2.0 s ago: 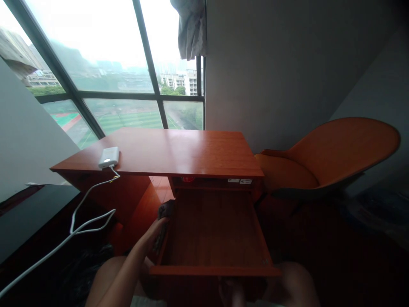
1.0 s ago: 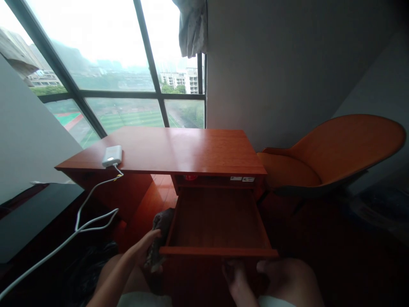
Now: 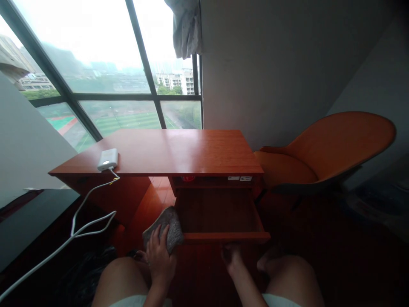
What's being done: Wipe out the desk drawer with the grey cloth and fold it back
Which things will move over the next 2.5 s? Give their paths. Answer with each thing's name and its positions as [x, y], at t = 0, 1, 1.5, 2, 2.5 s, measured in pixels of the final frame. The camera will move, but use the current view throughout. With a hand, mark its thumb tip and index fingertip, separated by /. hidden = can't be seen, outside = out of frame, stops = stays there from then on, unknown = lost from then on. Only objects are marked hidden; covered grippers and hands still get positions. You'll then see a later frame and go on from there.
grey cloth: [164, 230] [183, 245] [248, 245] [213, 246] [197, 249]
left hand: [169, 245]/[169, 227] [197, 265]/[203, 235] [270, 266]/[267, 235] [228, 267]/[229, 235] [211, 268]/[214, 236]
right hand: [226, 246]/[228, 245] [232, 264]/[233, 261] unknown

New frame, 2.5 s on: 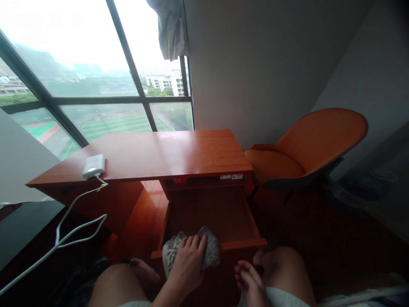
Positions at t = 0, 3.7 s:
grey cloth: [191, 251] [247, 207]
wooden desk drawer: [208, 227] [207, 235]
left hand: [205, 268]/[208, 236] [163, 275]/[165, 267]
right hand: [240, 269]/[240, 264] [252, 226]/[248, 206]

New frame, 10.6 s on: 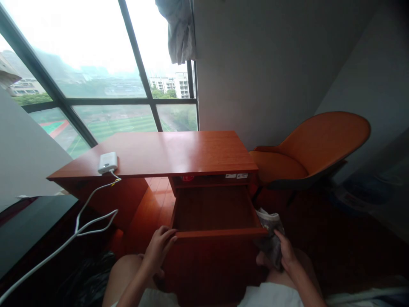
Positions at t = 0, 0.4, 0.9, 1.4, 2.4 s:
grey cloth: [270, 236] [255, 216] [191, 231] [182, 231] [251, 224]
left hand: [176, 237]/[178, 231] [176, 234]/[178, 227] [162, 243]/[164, 226] [158, 243]/[164, 227] [167, 235]/[168, 229]
right hand: [274, 229]/[270, 232] [260, 222]/[256, 218] [180, 252]/[179, 228] [173, 243]/[166, 233] [258, 236]/[251, 221]

